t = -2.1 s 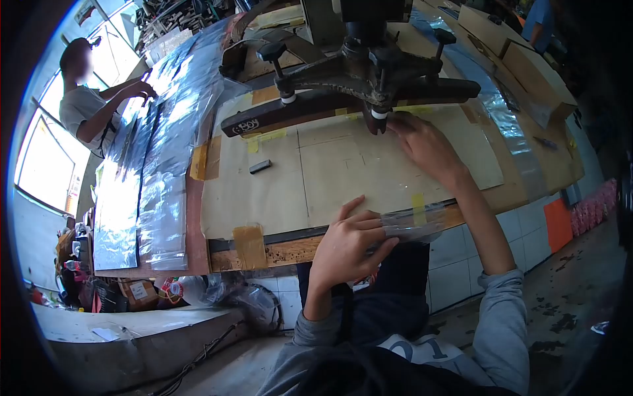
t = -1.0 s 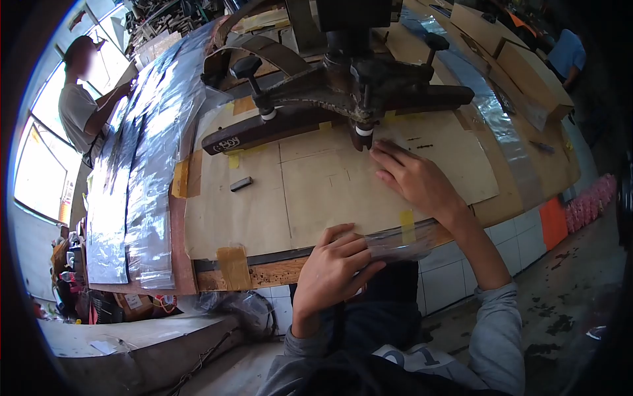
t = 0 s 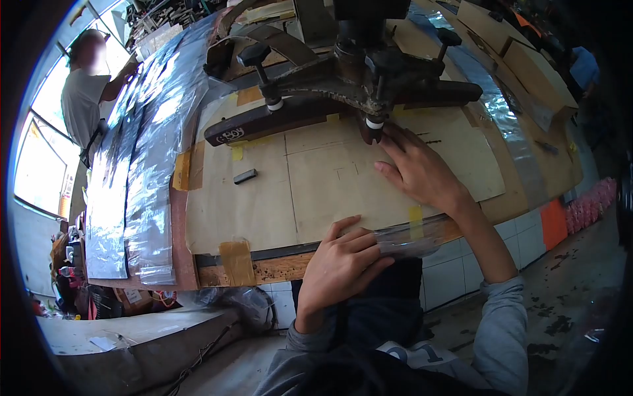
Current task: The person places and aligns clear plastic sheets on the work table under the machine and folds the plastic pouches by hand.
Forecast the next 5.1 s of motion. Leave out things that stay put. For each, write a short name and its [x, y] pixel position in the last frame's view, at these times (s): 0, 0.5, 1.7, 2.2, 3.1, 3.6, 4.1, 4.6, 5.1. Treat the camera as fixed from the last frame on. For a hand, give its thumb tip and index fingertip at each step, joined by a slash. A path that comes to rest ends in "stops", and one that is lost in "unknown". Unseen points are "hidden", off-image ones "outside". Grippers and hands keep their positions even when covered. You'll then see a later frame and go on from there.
left hand: [389, 261]/[384, 251] [389, 254]/[383, 246] [390, 244]/[377, 247] [385, 241]/[381, 240] [385, 241]/[379, 239] [386, 241]/[373, 244] [388, 245]/[382, 241] [389, 245]/[375, 245] [389, 245]/[384, 241]

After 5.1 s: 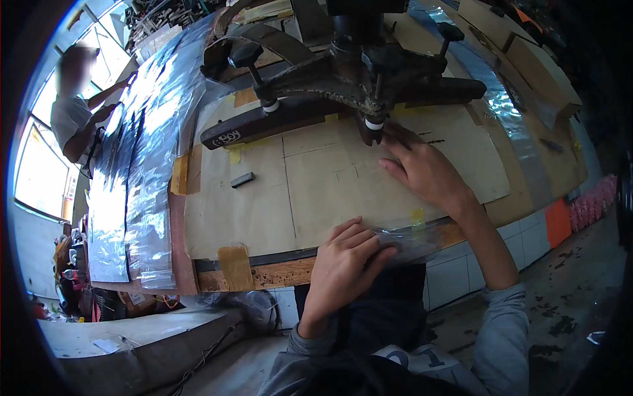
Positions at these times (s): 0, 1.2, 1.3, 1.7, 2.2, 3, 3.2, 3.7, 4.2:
left hand: [391, 250]/[385, 246] [390, 252]/[383, 248] [392, 253]/[379, 249] [391, 256]/[375, 253] stops
right hand: [382, 162]/[385, 135] [383, 162]/[385, 133] [383, 162]/[384, 133] [428, 160]/[423, 141] [417, 190]/[413, 169] stops

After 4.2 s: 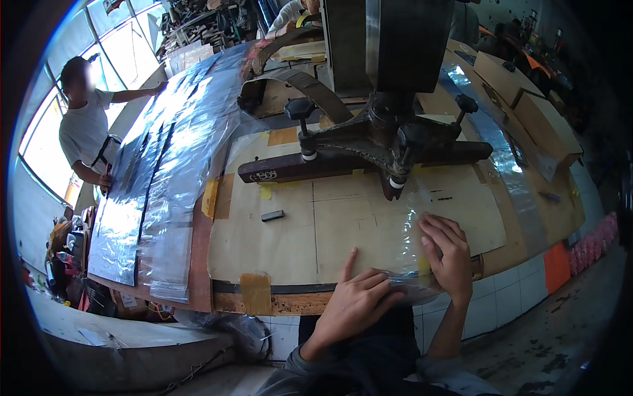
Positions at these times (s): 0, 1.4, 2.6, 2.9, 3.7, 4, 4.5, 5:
long clear plastic strip: [410, 273] [409, 276] [416, 312] [417, 312] [406, 307] [388, 315] [272, 321] [263, 342]
left hand: [399, 295]/[385, 294] [392, 295]/[389, 291] [387, 344]/[391, 333] [388, 343]/[390, 332] [386, 323]/[395, 319] [344, 329]/[361, 316] [169, 355]/[158, 320] [125, 362]/[114, 347]
right hand: [425, 239]/[424, 223] [434, 231]/[432, 220] [455, 231]/[451, 209] [454, 233]/[449, 215] [423, 253]/[420, 240] [411, 323]/[393, 324] [367, 334]/[379, 301] [389, 320]/[388, 314]

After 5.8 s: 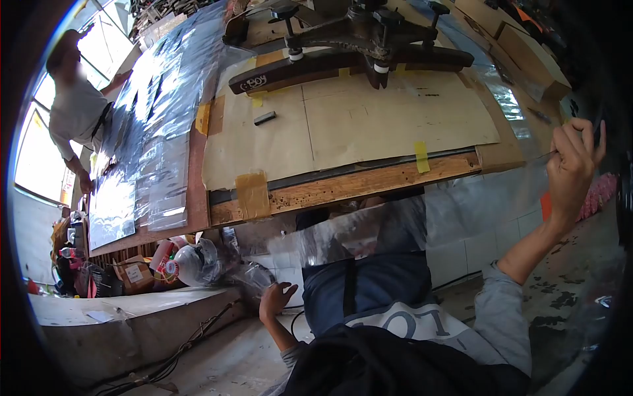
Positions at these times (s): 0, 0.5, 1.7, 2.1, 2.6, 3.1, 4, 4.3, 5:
long clear plastic strip: [381, 228] [429, 221] [386, 153] [381, 149] [384, 149] [381, 147] [382, 160] [380, 157] [388, 141]
left hand: [296, 287]/[289, 283] [412, 252]/[398, 188] [381, 191]/[383, 140] [377, 195]/[382, 149] [377, 194]/[354, 129] [375, 185]/[358, 126] [377, 197]/[367, 161] [372, 191]/[363, 158] [368, 179]/[331, 118]
right hand: [564, 146]/[561, 144] [484, 190]/[489, 182] [396, 140]/[391, 119] [394, 137]/[388, 119] [405, 131]/[403, 122] [409, 132]/[411, 125] [420, 132]/[417, 133] [417, 132]/[414, 135] [434, 106]/[433, 87]

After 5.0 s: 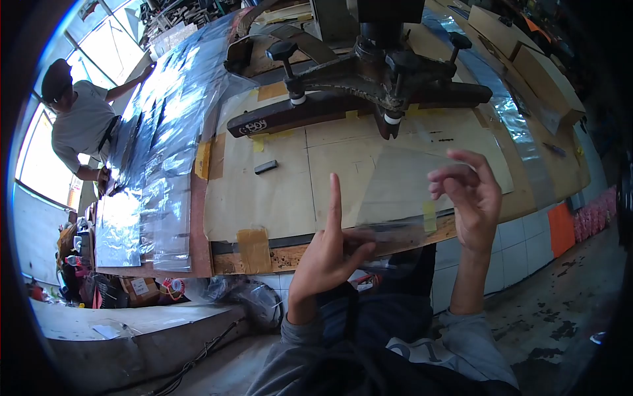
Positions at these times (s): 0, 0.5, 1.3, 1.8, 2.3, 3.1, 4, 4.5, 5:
long clear plastic strip: [394, 213] [397, 265] [400, 235] [404, 250] [401, 243] [392, 281] [389, 264] [394, 265] [397, 265]
left hand: [371, 246]/[334, 179] [372, 245]/[380, 226] [374, 232]/[374, 217] [374, 240]/[378, 224] [372, 240]/[377, 226] [384, 260]/[391, 248] [392, 246]/[391, 236] [381, 243]/[388, 232] [386, 243]/[389, 236]
right hand: [448, 178]/[449, 152] [493, 272]/[471, 246] [424, 256]/[424, 228] [410, 184]/[415, 191] [403, 218]/[398, 192] [382, 180]/[402, 143] [377, 153]/[395, 125] [378, 154]/[395, 126] [383, 157]/[398, 127]

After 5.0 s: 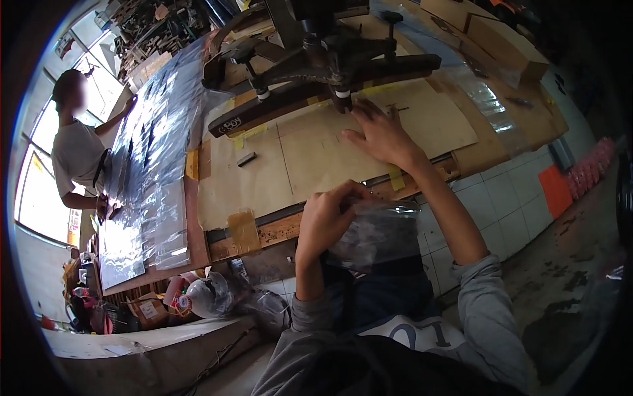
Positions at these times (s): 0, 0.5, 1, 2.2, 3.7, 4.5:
long clear plastic strip: [376, 226] [379, 218] [374, 217] [385, 207] stops
right hand: [346, 134]/[355, 106] [346, 134]/[356, 107] [348, 133]/[356, 110] [390, 130]/[387, 129] [377, 144]/[376, 137] unknown

